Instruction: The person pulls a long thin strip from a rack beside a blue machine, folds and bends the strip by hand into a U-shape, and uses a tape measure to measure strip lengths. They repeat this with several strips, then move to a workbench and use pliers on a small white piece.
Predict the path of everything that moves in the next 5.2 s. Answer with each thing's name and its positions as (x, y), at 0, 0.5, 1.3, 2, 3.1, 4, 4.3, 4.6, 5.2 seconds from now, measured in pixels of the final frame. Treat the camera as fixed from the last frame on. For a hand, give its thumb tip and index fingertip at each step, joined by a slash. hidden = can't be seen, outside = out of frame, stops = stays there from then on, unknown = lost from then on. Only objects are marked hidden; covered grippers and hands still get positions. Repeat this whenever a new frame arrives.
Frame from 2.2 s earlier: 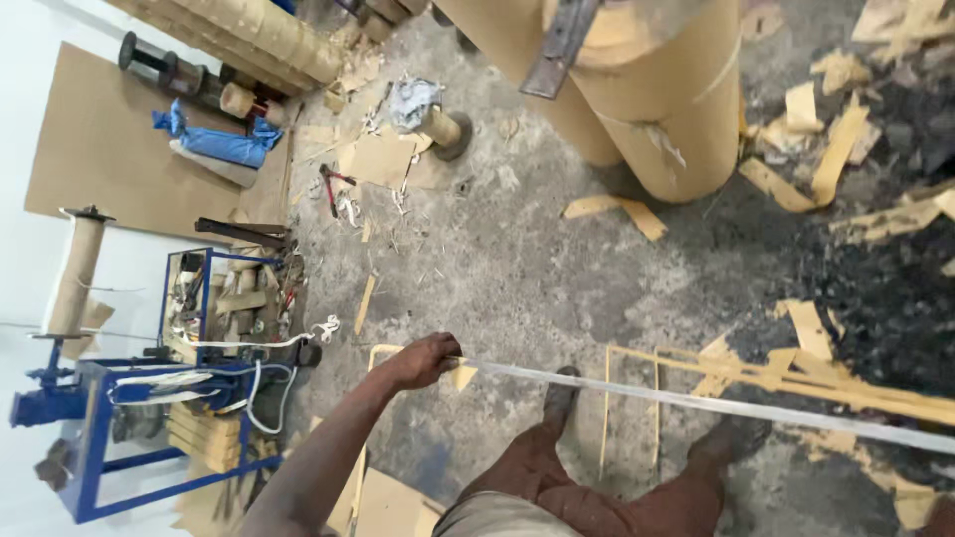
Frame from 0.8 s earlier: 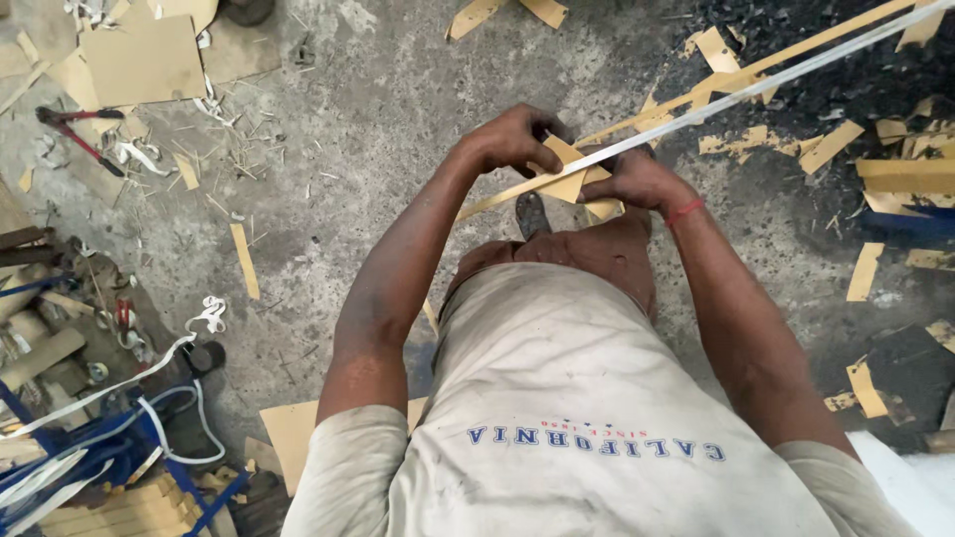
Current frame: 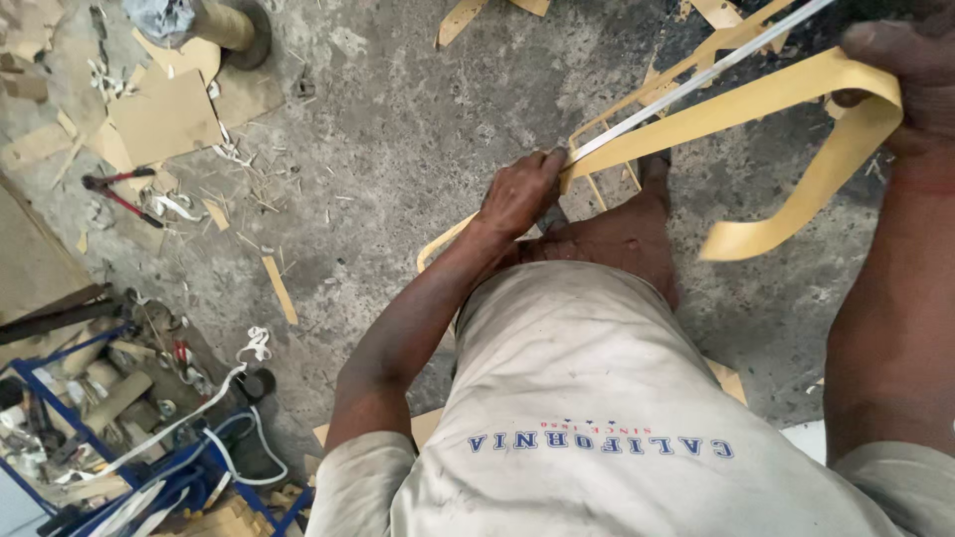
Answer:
long bent paper-wrapped metal strip: (612, 134) (651, 119) (679, 100) (731, 71) (817, 17) outside outside outside outside
tan paper wrapping tape: (806, 82) (776, 53) (736, 14) outside outside outside outside outside outside
left hand: (552, 179)/(558, 157) (574, 155)/(564, 172) (616, 134)/(608, 156) (665, 106)/(655, 128) (753, 44)/(734, 81) outside/(835, 3) outside outside outside

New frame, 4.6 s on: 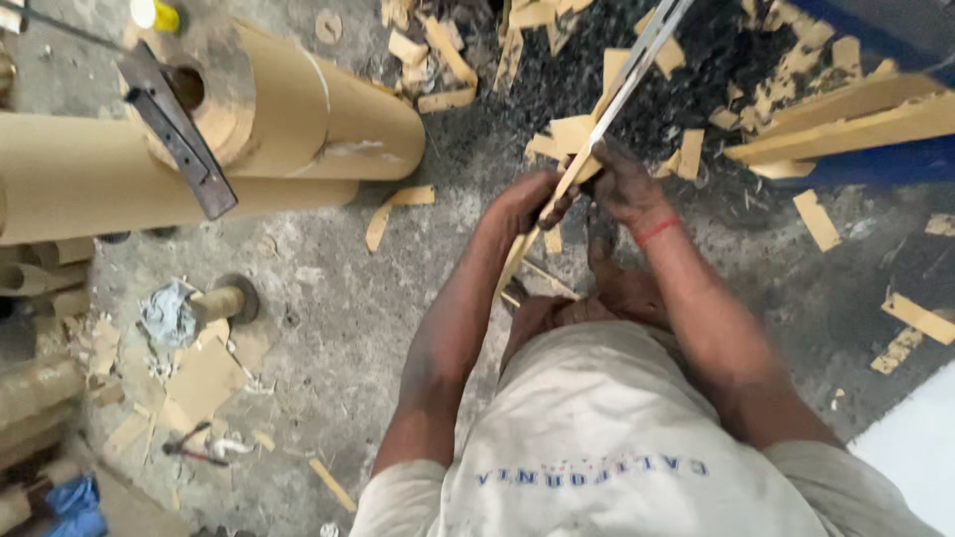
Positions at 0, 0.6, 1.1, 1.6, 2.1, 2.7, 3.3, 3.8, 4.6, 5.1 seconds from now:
long bent paper-wrapped metal strip: (575, 167) (590, 140) (607, 111) (585, 126) (582, 133) (583, 139) (568, 159) (555, 183) (534, 233) (549, 220)
tan paper wrapping tape: (582, 161) (625, 91) (631, 99) (616, 110) (616, 101) (622, 113) (613, 126) (622, 114) (642, 100) (626, 75)
left hand: (572, 166)/(577, 190) (604, 127)/(604, 148) (608, 130)/(591, 123) (589, 129)/(578, 123) (597, 67)/(600, 111) (599, 44)/(613, 106) (542, 108)/(553, 116) (545, 200)/(538, 211) (596, 139)/(580, 137) (617, 101)/(612, 108)
right hand: (613, 138)/(595, 125) (634, 95)/(664, 70) (710, 127)/(749, 96) outside (695, 171)/(699, 126) (597, 202)/(608, 145) (623, 119)/(659, 71) (638, 97)/(680, 44) (655, 79)/(682, 33) (665, 92)/(667, 48)

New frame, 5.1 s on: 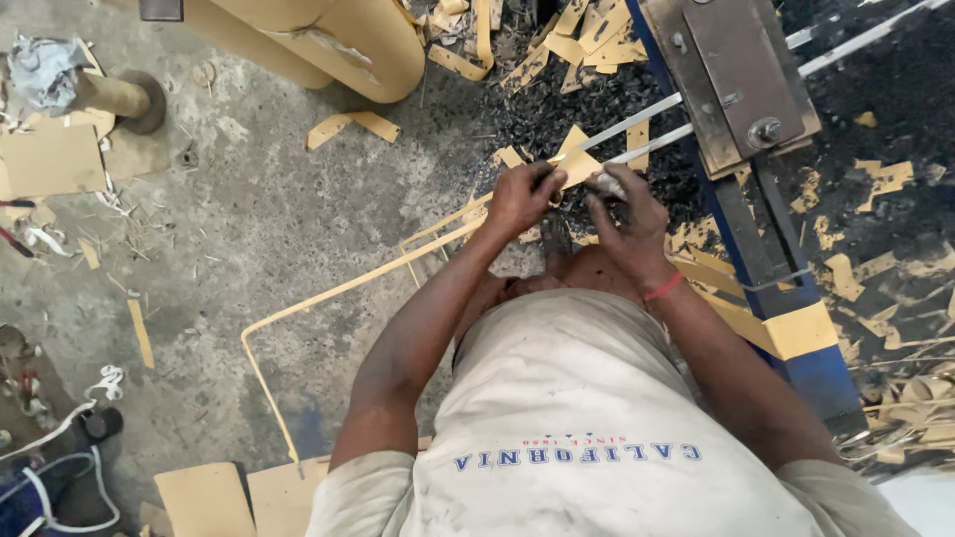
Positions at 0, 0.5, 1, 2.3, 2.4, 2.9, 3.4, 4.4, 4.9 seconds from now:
long bent paper-wrapped metal strip: (463, 230) (457, 222) (423, 251) (461, 238) (490, 213) (473, 200) (449, 204) (415, 215) (334, 227)
tan paper wrapping tape: (576, 161) (578, 168) (568, 180) (579, 180) (571, 174) (533, 139) stops
left hand: (565, 174)/(560, 176) (570, 176)/(565, 160) (521, 191)/(517, 163) (566, 211)/(562, 176) (609, 202)/(605, 156) (621, 158)/(616, 127) (652, 139)/(656, 112) (397, 232)/(413, 211) (267, 256)/(321, 227)
right hand: (591, 194)/(607, 164) (584, 179)/(586, 116) (789, 276)/(839, 275) (862, 269)/(915, 257) (864, 189)/(926, 156) (852, 50)/outside (814, 49)/outside (633, 103)/(630, 90) (617, 84)/(616, 89)

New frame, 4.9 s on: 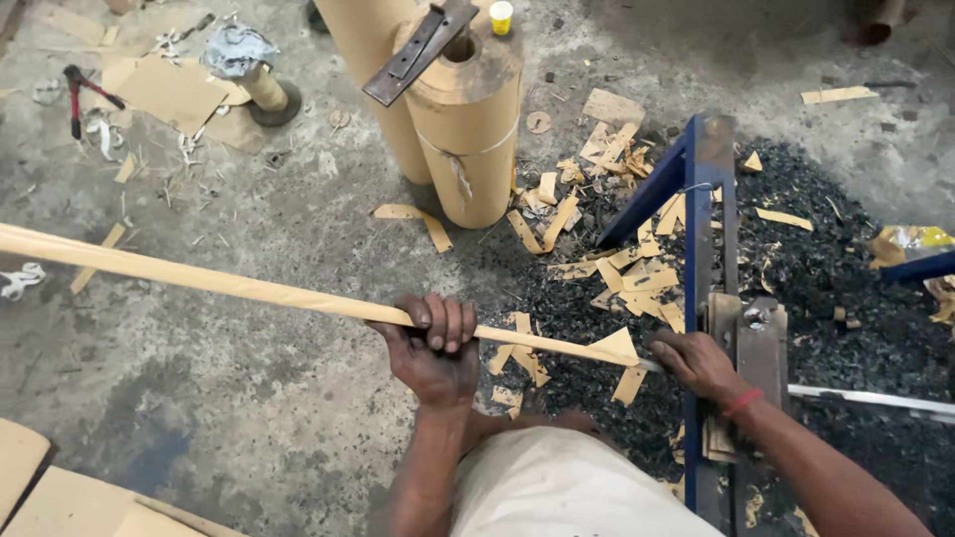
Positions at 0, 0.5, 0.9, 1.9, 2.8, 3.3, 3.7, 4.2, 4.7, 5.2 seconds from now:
long bent paper-wrapped metal strip: (403, 316) (382, 309) (432, 321) (405, 332) (329, 324) (314, 321) (256, 317) (273, 313) (324, 325) (409, 343)
left hand: (366, 319)/(421, 325) (207, 300)/(249, 279) (178, 280)/(204, 273) (175, 306)/(162, 299) (139, 299)/(154, 317) (163, 303)/(174, 310) (169, 296)/(179, 307) (167, 290)/(180, 313) (145, 295)/(150, 314) (123, 296)/(135, 318)
right hand: (656, 346)/(652, 346) (645, 344)/(646, 337) (497, 299)/(507, 280) (288, 326)/(306, 318) (181, 312)/(193, 302) (140, 306)/(152, 288) (138, 313)/(138, 290) (157, 302)/(180, 294) (159, 311)/(182, 299) (366, 344)/(384, 332)

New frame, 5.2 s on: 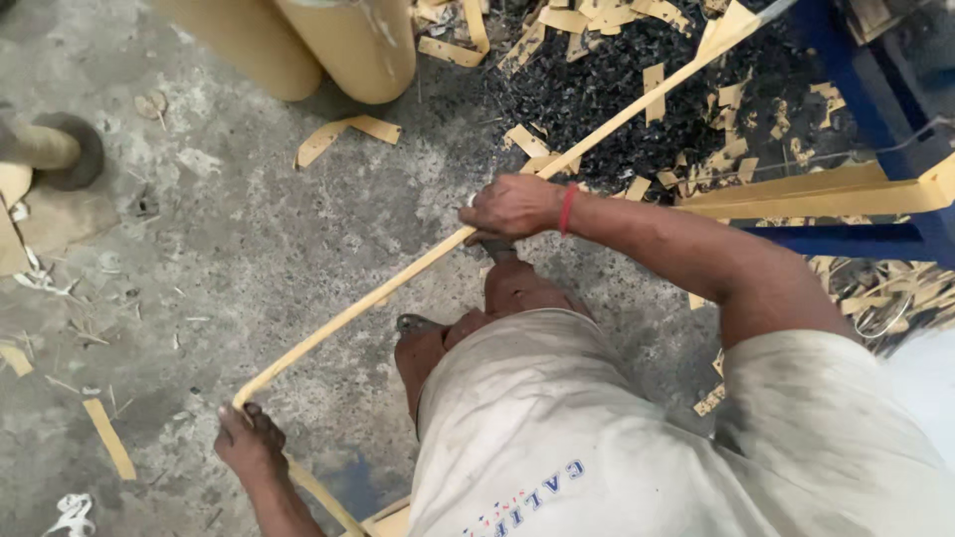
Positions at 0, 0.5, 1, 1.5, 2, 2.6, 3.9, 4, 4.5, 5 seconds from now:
long bent paper-wrapped metal strip: (515, 197) (513, 205) (476, 220) (444, 240) (490, 211) (440, 246) (374, 290) (374, 288) (384, 276) (396, 271)
left hand: (216, 412)/(249, 416) (212, 419)/(242, 422) (223, 409)/(261, 410) (236, 393)/(274, 395) (244, 385)/(280, 385) (230, 378)/(273, 378) (390, 527)/(391, 536) (388, 528)/(389, 534) (381, 528)/(393, 519) (382, 527)/(394, 520)
right hand: (488, 229)/(489, 206) (612, 152)/(620, 123) (492, 227)/(492, 203) (358, 323)/(362, 295) (382, 302)/(388, 280) (342, 321)/(332, 303) (251, 377)/(220, 387) (246, 378)/(217, 387) (237, 372)/(260, 368) (261, 357)/(282, 354)

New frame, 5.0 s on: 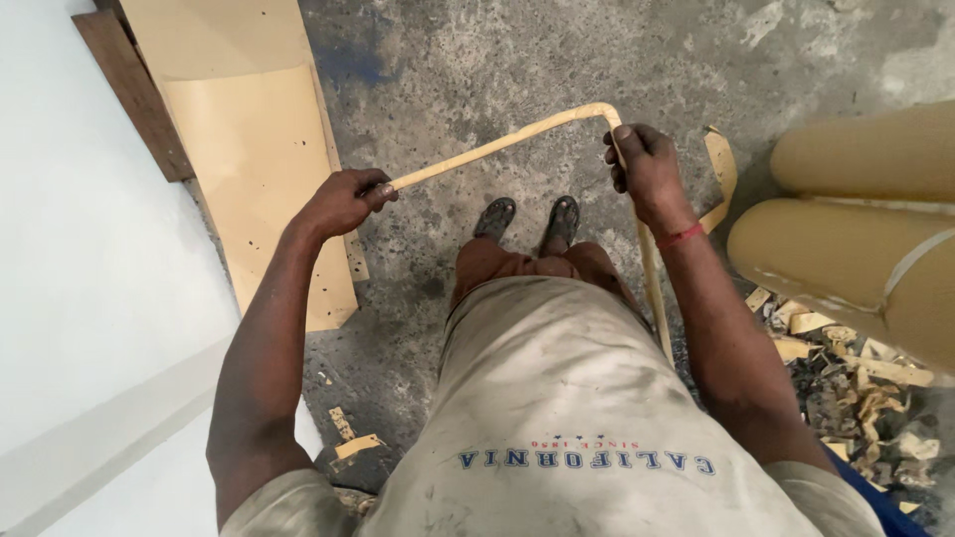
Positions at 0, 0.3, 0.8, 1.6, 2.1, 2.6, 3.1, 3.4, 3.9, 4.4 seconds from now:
long bent paper-wrapped metal strip: (660, 313) (663, 321) (639, 129) (618, 251) hidden hidden hidden hidden hidden hidden
left hand: (392, 190)/(389, 197) (398, 191)/(399, 195) (352, 178)/(352, 158) (196, 137)/(206, 161) outside outside outside outside unknown
right hand: (619, 130)/(606, 145) (635, 128)/(619, 140) (645, 132)/(651, 117) (661, 93)/(669, 104) outside outside outside outside outside outside

